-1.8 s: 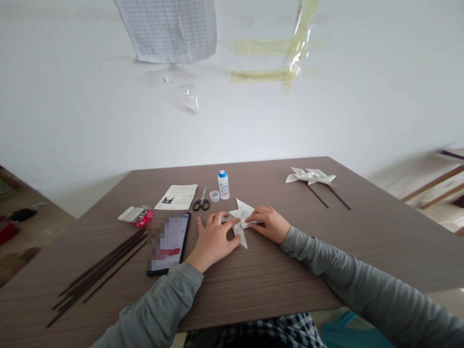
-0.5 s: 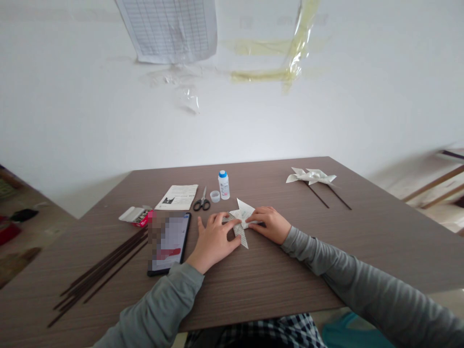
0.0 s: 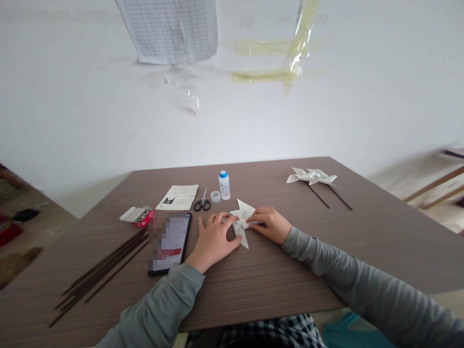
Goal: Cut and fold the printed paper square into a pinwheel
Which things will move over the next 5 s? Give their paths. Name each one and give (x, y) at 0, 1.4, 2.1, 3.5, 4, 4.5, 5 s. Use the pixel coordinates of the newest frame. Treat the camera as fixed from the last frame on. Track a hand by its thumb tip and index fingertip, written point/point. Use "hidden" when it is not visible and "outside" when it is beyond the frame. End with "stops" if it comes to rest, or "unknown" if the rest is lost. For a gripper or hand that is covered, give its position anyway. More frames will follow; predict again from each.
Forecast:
left hand: (236, 237)/(240, 221) (237, 237)/(242, 222) (227, 236)/(238, 220) (237, 234)/(237, 218) stops
right hand: (247, 224)/(243, 224) (247, 225)/(243, 224) (247, 220)/(241, 218) (251, 221)/(249, 225) (246, 221)/(237, 217) stops

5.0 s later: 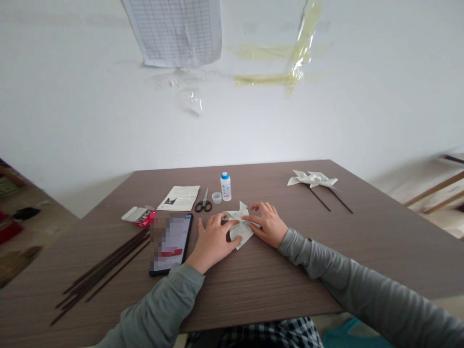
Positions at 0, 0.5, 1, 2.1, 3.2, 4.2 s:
white glue bottle with blue top: (226, 188) (226, 188) (226, 188) (226, 188) (237, 183) (258, 195)
left hand: (237, 238)/(238, 224) (237, 238)/(237, 224) (237, 237)/(237, 224) (228, 239)/(231, 224) (228, 240)/(230, 224) (231, 238)/(234, 222)
right hand: (246, 223)/(238, 219) (244, 224)/(238, 220) (245, 227)/(240, 227) (233, 192)/(232, 194) (242, 190)/(228, 185) (271, 197)/(250, 193)

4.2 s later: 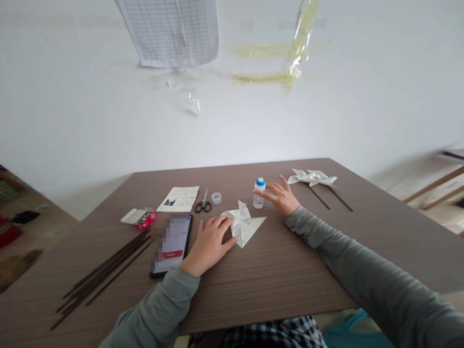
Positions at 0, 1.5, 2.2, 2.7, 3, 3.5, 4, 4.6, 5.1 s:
white glue bottle with blue top: (259, 193) (264, 191) (249, 206) (250, 206) (250, 205) (258, 199) (259, 206) (263, 196) (262, 192)
left hand: (233, 237)/(236, 221) (239, 239)/(240, 225) stops
right hand: (272, 195)/(250, 192) (254, 199)/(257, 200) (243, 215)/(246, 216) (243, 216)/(248, 216) (244, 216)/(248, 215) (247, 211)/(249, 207) (253, 208)/(246, 196) (265, 200)/(256, 190) (263, 198)/(255, 192)

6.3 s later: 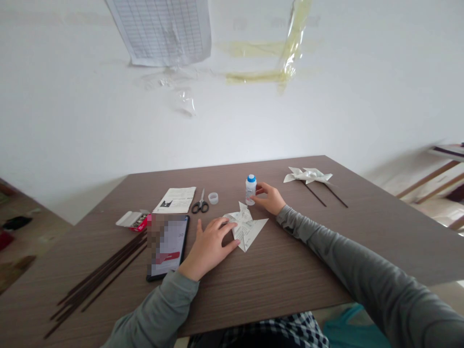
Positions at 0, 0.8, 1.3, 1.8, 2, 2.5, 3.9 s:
folded printed paper pinwheel: (244, 224) (234, 224) (234, 225) (238, 225) stops
white glue bottle with blue top: (251, 190) (224, 188) stops
left hand: (234, 240)/(238, 227) (223, 237)/(228, 224) (223, 236)/(228, 224) (227, 237)/(231, 226) (232, 237)/(233, 227) stops
right hand: (249, 198)/(250, 191) (224, 195)/(222, 187) (228, 195)/(224, 184) (251, 202)/(246, 192) (250, 214)/(247, 211) (246, 238)/(246, 231) (247, 232)/(244, 231)

